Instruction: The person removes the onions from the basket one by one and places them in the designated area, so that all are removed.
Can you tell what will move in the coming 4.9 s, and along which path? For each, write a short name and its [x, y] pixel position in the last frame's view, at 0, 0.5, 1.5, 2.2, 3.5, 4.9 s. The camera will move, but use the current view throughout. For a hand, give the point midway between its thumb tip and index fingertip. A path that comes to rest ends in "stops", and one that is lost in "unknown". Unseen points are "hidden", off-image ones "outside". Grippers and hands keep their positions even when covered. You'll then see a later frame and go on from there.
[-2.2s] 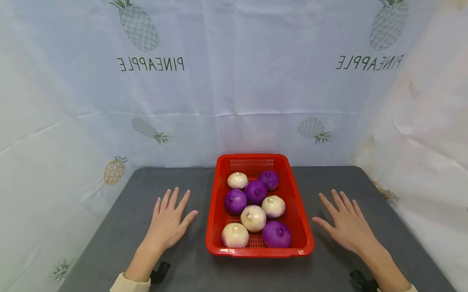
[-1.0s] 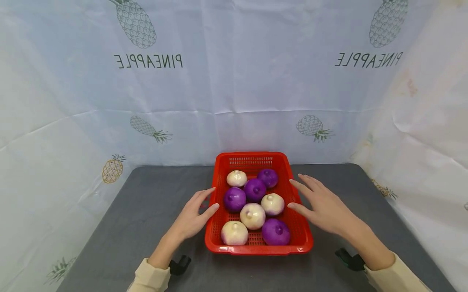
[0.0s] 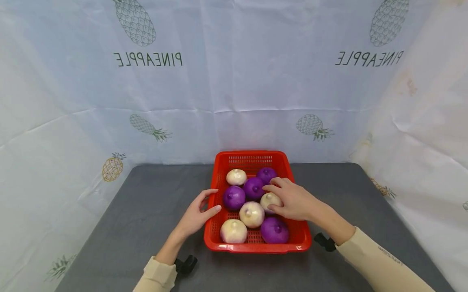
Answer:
white onion: [271, 204] [271, 204] [270, 203] [273, 196] [302, 169] [312, 177]
right hand: [267, 201] [266, 205] [266, 211] [271, 204] [301, 174] [309, 179]

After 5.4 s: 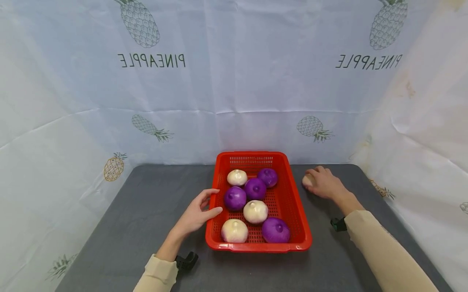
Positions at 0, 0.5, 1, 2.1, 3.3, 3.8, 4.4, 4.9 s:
right hand: [308, 181] [311, 177] [309, 173] [282, 185] [271, 223] [269, 232] stops

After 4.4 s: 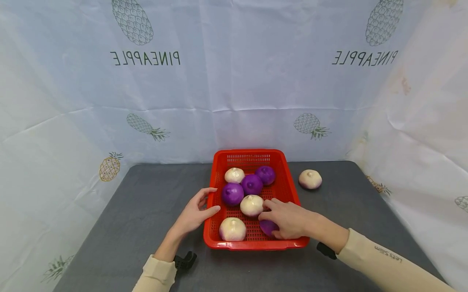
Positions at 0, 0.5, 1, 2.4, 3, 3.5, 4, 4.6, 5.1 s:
purple onion: [273, 226] [273, 226] [274, 219] [290, 184] [306, 170] [320, 163] [330, 161] [335, 165] [334, 170]
right hand: [266, 232] [266, 233] [267, 226] [285, 191] [301, 175] [316, 167] [326, 163] [332, 165] [332, 171]

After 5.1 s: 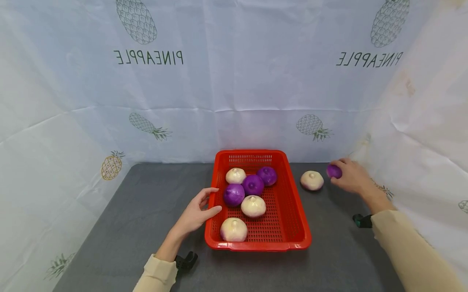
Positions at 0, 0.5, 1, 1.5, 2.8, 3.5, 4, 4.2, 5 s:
purple onion: [337, 172] [333, 179] stops
right hand: [334, 172] [331, 179] [331, 179] [333, 173] [319, 164] [298, 172] [282, 180] [276, 183] [261, 200]

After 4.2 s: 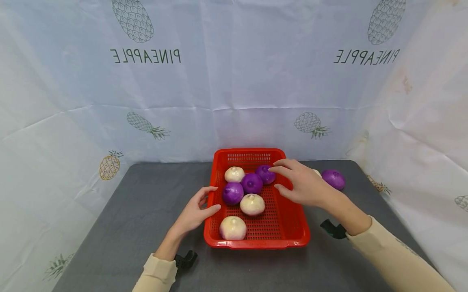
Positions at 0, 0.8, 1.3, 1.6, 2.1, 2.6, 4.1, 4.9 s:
white onion: [252, 204] [252, 204] [252, 204] [252, 205] [253, 206] [259, 203] [304, 180] [334, 181]
right hand: [275, 181] [259, 198] [254, 208] [251, 212] [251, 213] [257, 211] [305, 187] [334, 186]

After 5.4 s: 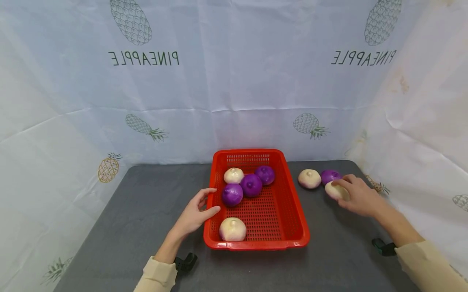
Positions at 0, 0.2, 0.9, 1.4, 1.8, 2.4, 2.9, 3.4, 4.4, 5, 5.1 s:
white onion: [338, 191] [339, 193] [341, 197] stops
right hand: [337, 195] [339, 198] [339, 200] [338, 193] [328, 181] [307, 170] [288, 164] [265, 163] [242, 178] [244, 191] [244, 192]

